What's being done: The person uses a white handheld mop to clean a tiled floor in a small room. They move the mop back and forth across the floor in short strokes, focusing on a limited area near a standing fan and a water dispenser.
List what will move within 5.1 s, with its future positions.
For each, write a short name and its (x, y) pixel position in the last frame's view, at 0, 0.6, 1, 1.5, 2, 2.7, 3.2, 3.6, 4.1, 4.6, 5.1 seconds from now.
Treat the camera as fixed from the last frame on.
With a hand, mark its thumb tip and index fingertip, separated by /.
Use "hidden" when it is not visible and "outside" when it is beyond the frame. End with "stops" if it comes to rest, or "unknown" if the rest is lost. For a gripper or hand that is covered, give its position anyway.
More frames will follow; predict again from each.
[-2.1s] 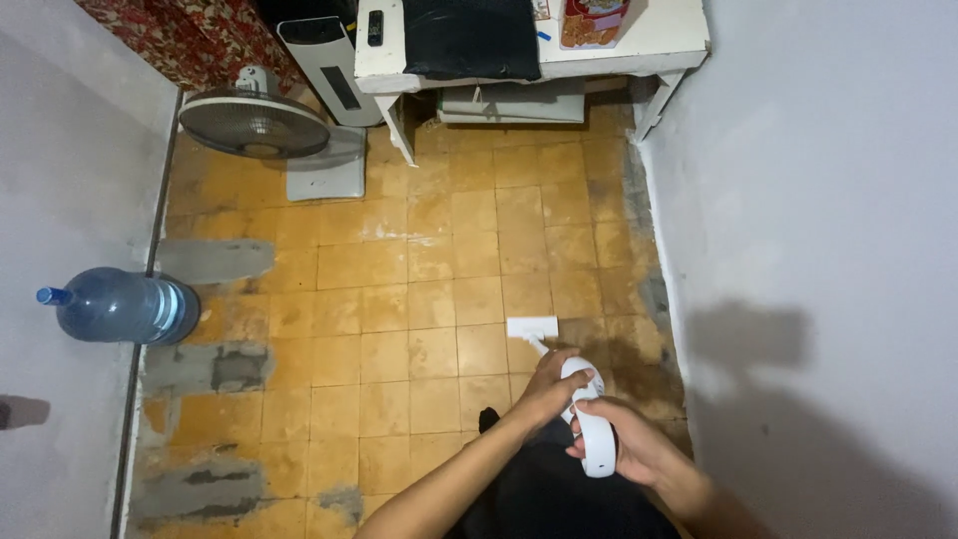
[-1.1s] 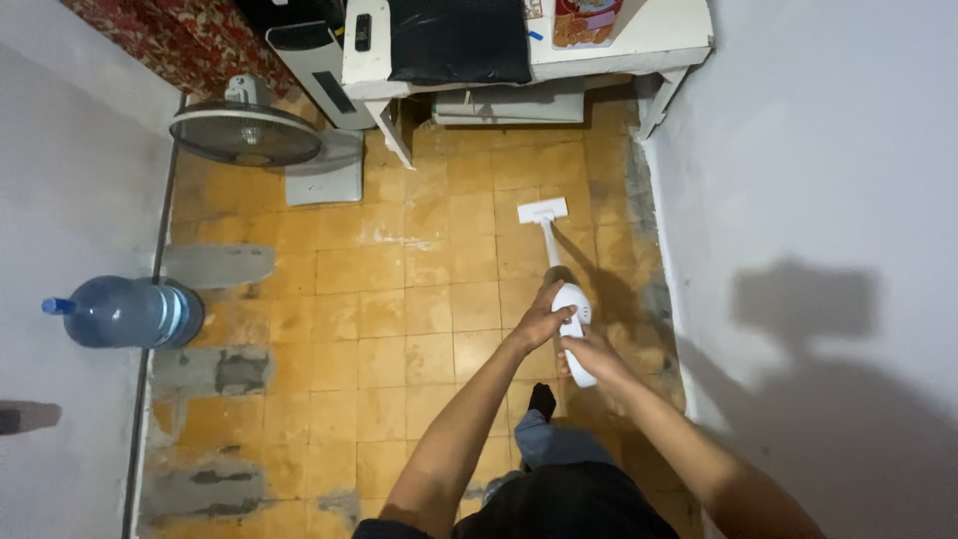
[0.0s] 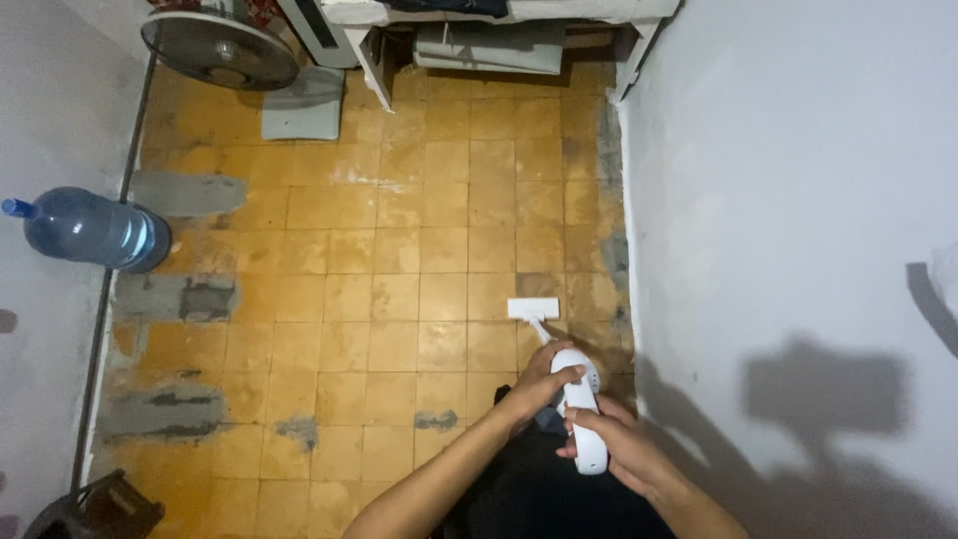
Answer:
white handheld stick mop: (561, 355) (565, 279) (558, 232) (572, 272) (579, 363) (570, 267) (566, 238) (584, 302) (591, 358) (586, 266) (575, 231)
left hand: (580, 367)/(572, 344) (579, 307)/(579, 281) (572, 266)/(559, 240) (596, 295)/(577, 273) (600, 365)/(591, 346) (585, 298)/(577, 272) (591, 266)/(573, 247) (614, 321)/(594, 299) (613, 353)/(611, 341) (614, 288)/(602, 268) (598, 261)/(584, 240)
right hand: (567, 412)/(565, 410) (564, 340)/(561, 326) (552, 297)/(557, 292) (570, 330)/(573, 330) (590, 402)/(588, 401) (570, 334)/(572, 325) (564, 309)/(566, 309) (599, 359)/(596, 363) (608, 390)/(601, 397) (594, 322)/(594, 325) (581, 300)/(582, 298)

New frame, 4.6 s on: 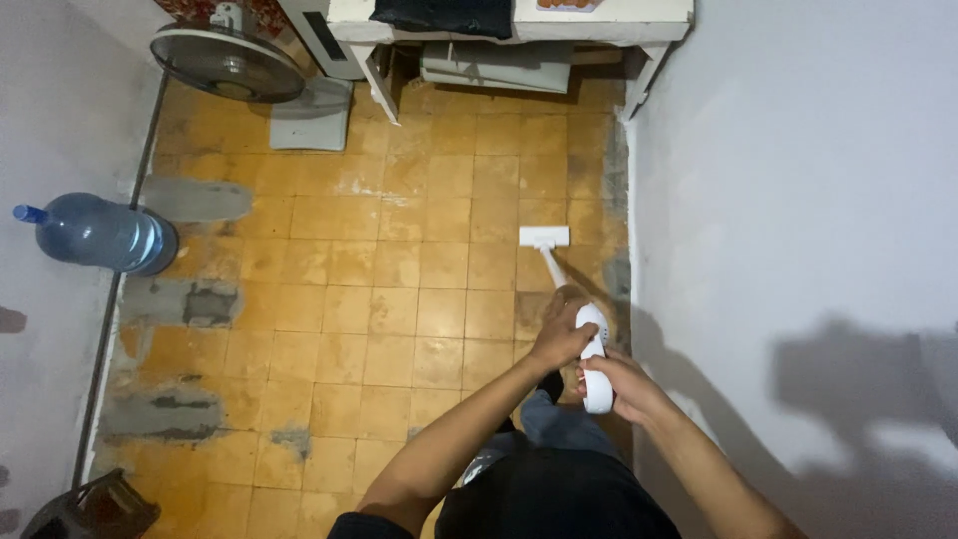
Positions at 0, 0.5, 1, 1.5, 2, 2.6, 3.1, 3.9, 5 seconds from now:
white handheld stick mop: (572, 301) (565, 262) (520, 296) (456, 353) (456, 297) (447, 212) (443, 273) (445, 315) (418, 259)
left hand: (599, 327)/(589, 303) (586, 295)/(574, 271) (556, 326)/(560, 300) (476, 359)/(485, 339) (477, 320)/(476, 295) (460, 250)/(459, 227) (463, 303)/(464, 278) (468, 330)/(466, 306) (428, 291)/(433, 263)
right hand: (577, 359)/(578, 363) (567, 332)/(570, 329) (541, 357)/(535, 362) (481, 390)/(471, 400) (462, 359)/(467, 350) (432, 276)/(446, 270) (455, 337)/(453, 338) (457, 364)/(456, 366) (419, 327)/(431, 325)

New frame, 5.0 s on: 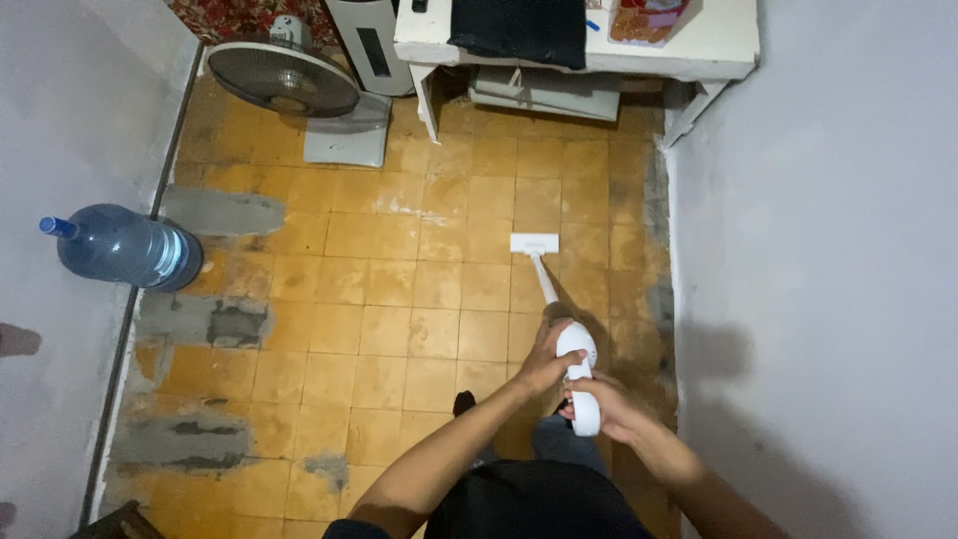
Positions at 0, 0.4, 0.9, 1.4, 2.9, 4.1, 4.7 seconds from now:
white handheld stick mop: (558, 316) (570, 381) (580, 389) (558, 292) (498, 412) (472, 291) (467, 387)
left hand: (586, 354)/(572, 319) (597, 388)/(591, 359) (609, 388)/(607, 387) (577, 310)/(556, 288) (527, 421)/(522, 397) (492, 326)/(484, 297) (493, 417)/(486, 390)
right hand: (564, 387)/(566, 383) (592, 420)/(582, 426) (597, 414)/(589, 419) (578, 348)/(576, 342) (513, 452)/(508, 461) (466, 352)/(472, 349) (474, 450)/(474, 459)

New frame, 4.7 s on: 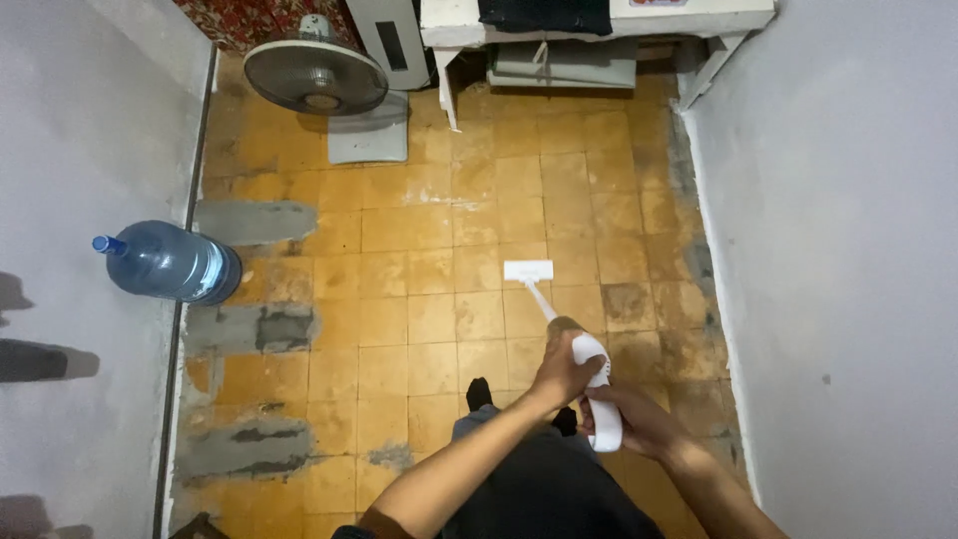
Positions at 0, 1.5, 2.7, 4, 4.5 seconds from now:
white handheld stick mop: (567, 334) (530, 263) (551, 371) (443, 196) (459, 256)
left hand: (600, 357)/(584, 336) (549, 297)/(536, 272) (569, 366)/(567, 346) (453, 231)/(447, 210) (486, 277)/(484, 260)
right hand: (585, 391)/(586, 399) (531, 329)/(538, 321) (570, 398)/(566, 417) (435, 250)/(451, 254) (475, 308)/(470, 314)

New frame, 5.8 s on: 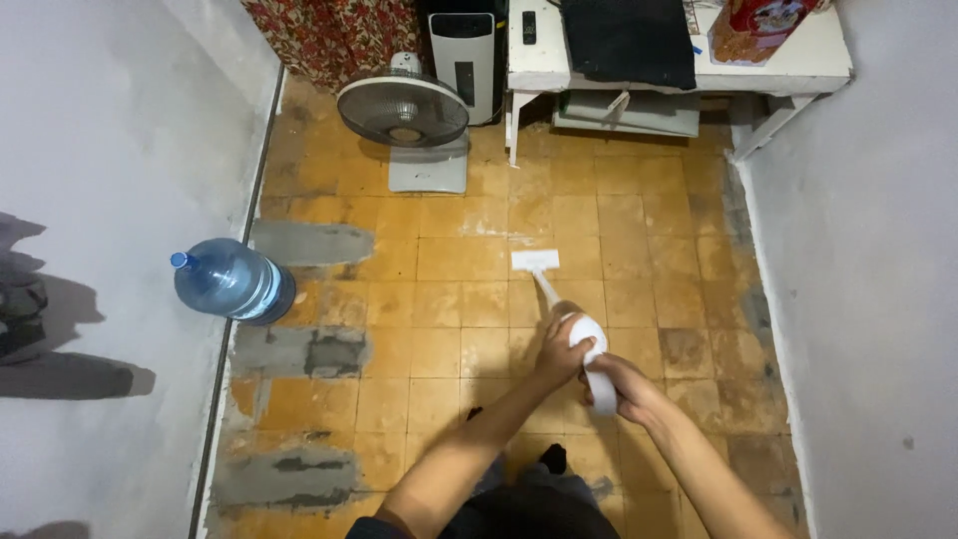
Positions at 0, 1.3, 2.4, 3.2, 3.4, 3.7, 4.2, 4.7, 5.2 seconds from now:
white handheld stick mop: (567, 316) (574, 411) (541, 277) (571, 351) (583, 392) (587, 412) (557, 330) (544, 286) (553, 331)
left hand: (596, 340)/(580, 314) (593, 402)/(590, 384) (559, 311)/(546, 283) (605, 355)/(588, 338) (614, 382)/(596, 367) (613, 388)/(598, 379) (587, 357)/(580, 328) (558, 329)/(554, 298) (582, 356)/(573, 332)
right hand: (584, 363)/(586, 364) (586, 436)/(582, 441) (536, 340)/(541, 330) (585, 387)/(580, 387) (596, 409)/(588, 423) (600, 416)/(595, 434) (560, 394)/(560, 384) (538, 358)/(542, 348) (562, 392)/(561, 390)

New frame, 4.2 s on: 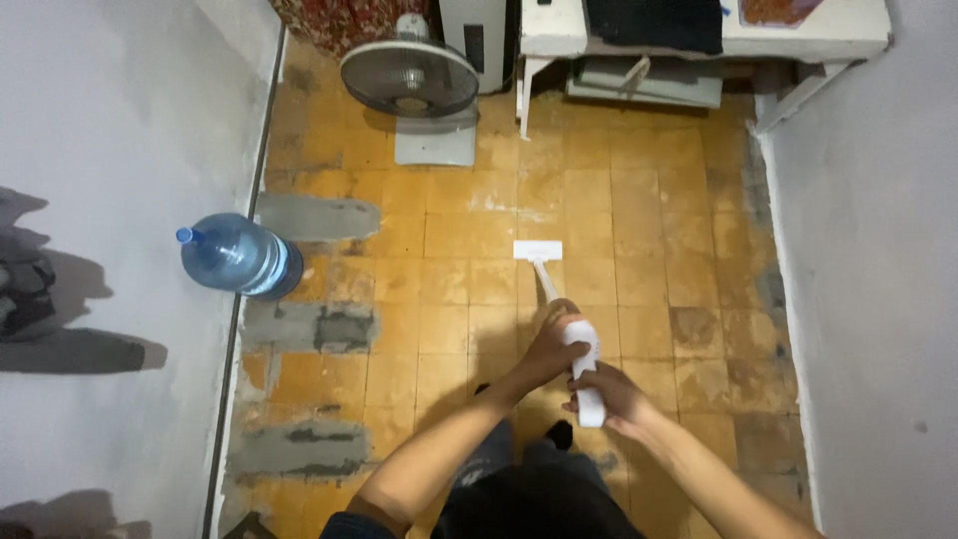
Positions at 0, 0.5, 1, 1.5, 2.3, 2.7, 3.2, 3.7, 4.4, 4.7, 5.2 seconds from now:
white handheld stick mop: (564, 316) (551, 269) (561, 318) (583, 408) (485, 289) (445, 236) (437, 275) (455, 375) (438, 278) (437, 229) (429, 231)
left hand: (596, 344)/(588, 314) (564, 313)/(561, 281) (591, 344)/(581, 319) (617, 400)/(592, 374) (510, 325)/(496, 294) (463, 277)/(456, 249) (458, 301)/(462, 274) (480, 375)/(486, 368) (464, 305)/(465, 276) (451, 267)/(450, 238) (442, 262)/(445, 236)
right hand: (567, 381)/(567, 371) (544, 342)/(548, 332) (569, 379)/(569, 377) (598, 428)/(592, 441) (484, 356)/(499, 349) (432, 296)/(448, 293) (436, 328)/(444, 331) (468, 403)/(466, 405) (433, 330)/(440, 330) (427, 291)/(439, 291) (425, 288)/(434, 288)

